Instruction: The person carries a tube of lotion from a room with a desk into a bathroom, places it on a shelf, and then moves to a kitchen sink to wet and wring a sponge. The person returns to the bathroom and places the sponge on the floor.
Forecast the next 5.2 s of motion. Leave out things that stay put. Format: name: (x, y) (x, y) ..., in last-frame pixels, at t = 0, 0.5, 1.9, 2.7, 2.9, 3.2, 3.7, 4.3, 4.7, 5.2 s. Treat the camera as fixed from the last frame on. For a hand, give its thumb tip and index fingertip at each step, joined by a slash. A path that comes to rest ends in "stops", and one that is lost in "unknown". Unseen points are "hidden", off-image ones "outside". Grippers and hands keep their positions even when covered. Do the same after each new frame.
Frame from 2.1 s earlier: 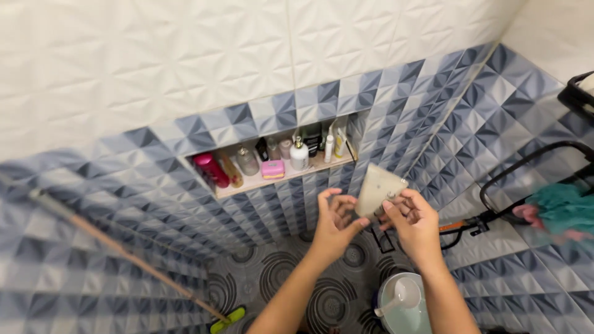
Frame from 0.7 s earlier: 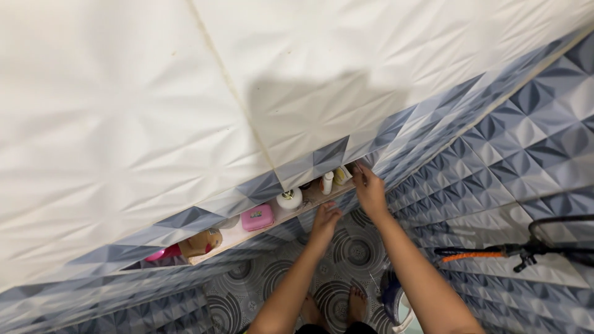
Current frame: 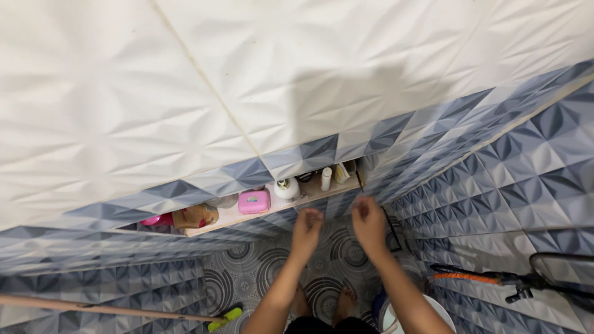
white pump bottle: (287, 188) (289, 192) (264, 201) hidden hidden hidden hidden hidden hidden hidden
left hand: (320, 218)/(317, 214) (302, 204)/(278, 179) (301, 234)/(287, 213) unknown
right hand: (355, 206)/(357, 202) (327, 243)/(326, 240) (348, 281)/(345, 273) outside outside unknown

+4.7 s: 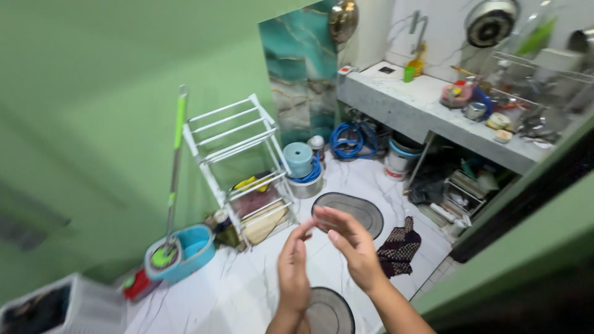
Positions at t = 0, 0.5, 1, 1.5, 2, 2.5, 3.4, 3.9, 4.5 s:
left hand: (299, 241)/(311, 223) (315, 117)/(322, 100) (377, 104)/(380, 98) (389, 61)/(392, 61) (397, 49)/(398, 51) (407, 57)/(406, 58) (407, 47)/(405, 52) (415, 50)/(414, 52) (423, 41)/(424, 45)
right hand: (332, 233)/(325, 210) (328, 145)/(328, 133) (397, 68)/(393, 65) (397, 55)/(392, 57) (409, 51)/(408, 55) (410, 47)/(408, 50) (404, 57)/(403, 63) (416, 64)/(410, 68) outside/(440, 3)

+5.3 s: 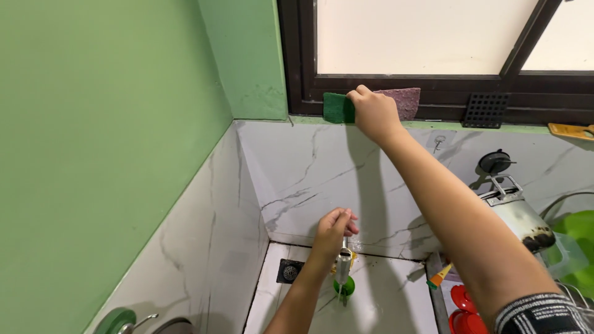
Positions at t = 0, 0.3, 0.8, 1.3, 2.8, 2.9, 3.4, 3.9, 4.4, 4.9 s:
purple scouring sponge: (402, 102) (379, 106) (395, 125) (348, 307) outside outside outside (433, 311) (360, 291) (330, 275)
left hand: (348, 211)/(356, 222) (357, 206)/(365, 215) (317, 234)/(326, 237) (340, 290)/(343, 294) outside outside outside (421, 311)/(435, 308) (342, 297)/(354, 284) (317, 281)/(332, 276)
right hand: (364, 108)/(351, 98) (377, 100)/(370, 82) (404, 135)/(409, 131) (351, 294)/(350, 290) outside outside outside outside/(446, 312) outside/(351, 294) (319, 319)/(324, 284)

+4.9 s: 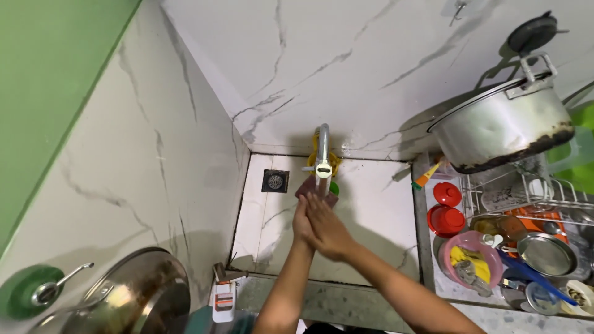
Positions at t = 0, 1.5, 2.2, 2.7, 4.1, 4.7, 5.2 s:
purple scouring sponge: (314, 190) (325, 190) (318, 192) (318, 200) (317, 199) (318, 201) (332, 197)
left hand: (301, 197)/(316, 189) (318, 182)/(323, 180) (326, 204)/(311, 178) (296, 196)/(305, 196) (302, 194)/(306, 193) (294, 191)/(297, 187) (313, 192)/(322, 192)
right hand: (301, 233)/(307, 200) (325, 210)/(322, 185) (323, 186)/(313, 187) (328, 191)/(322, 187) (324, 198)/(319, 192) (320, 200)/(319, 193) (335, 183)/(331, 186)

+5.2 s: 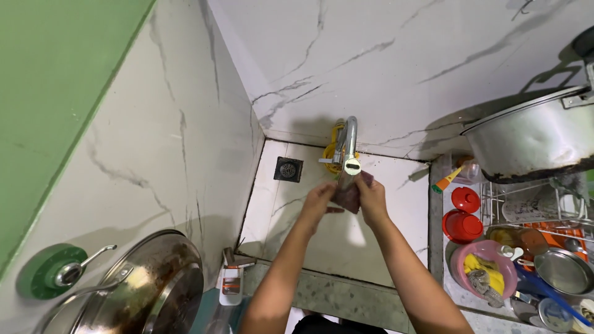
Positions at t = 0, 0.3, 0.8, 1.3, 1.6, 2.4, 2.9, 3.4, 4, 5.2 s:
purple scouring sponge: (351, 191) (351, 189) (343, 188) (354, 187) (340, 192) (340, 192) (347, 199) (377, 218) (438, 317) (423, 277)
left hand: (333, 185)/(341, 186) (335, 185)/(339, 188) (333, 206)/(336, 203) (350, 208)/(342, 183) (343, 196)/(328, 175) (317, 185)/(321, 185) (316, 158)/(324, 167) (342, 169)/(332, 155) (439, 295)/(443, 307) (437, 279)/(433, 270)
right hand: (356, 177)/(351, 180) (348, 190)/(348, 177) (357, 182)/(346, 177) (358, 183)/(347, 185) (349, 190)/(341, 188) (344, 192)/(341, 184) (350, 200)/(347, 189) (380, 220)/(375, 212) (449, 329)/(444, 304) outside

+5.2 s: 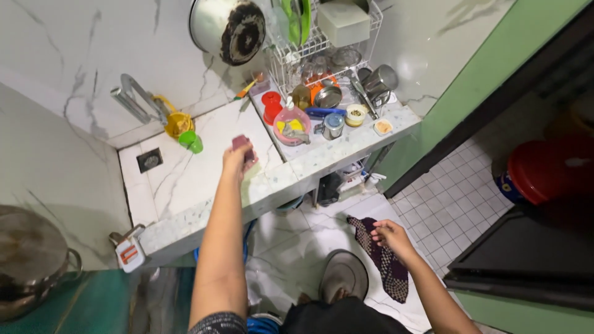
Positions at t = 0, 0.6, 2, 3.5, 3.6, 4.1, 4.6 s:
purple scouring sponge: (244, 151) (285, 168) (478, 227) outside outside outside outside
left hand: (250, 145)/(248, 143) (294, 173)/(288, 165) (473, 208)/(475, 218) outside outside outside outside
right hand: (378, 228)/(374, 226) (284, 166)/(285, 140) (495, 234)/(480, 221) outside outside outside outside

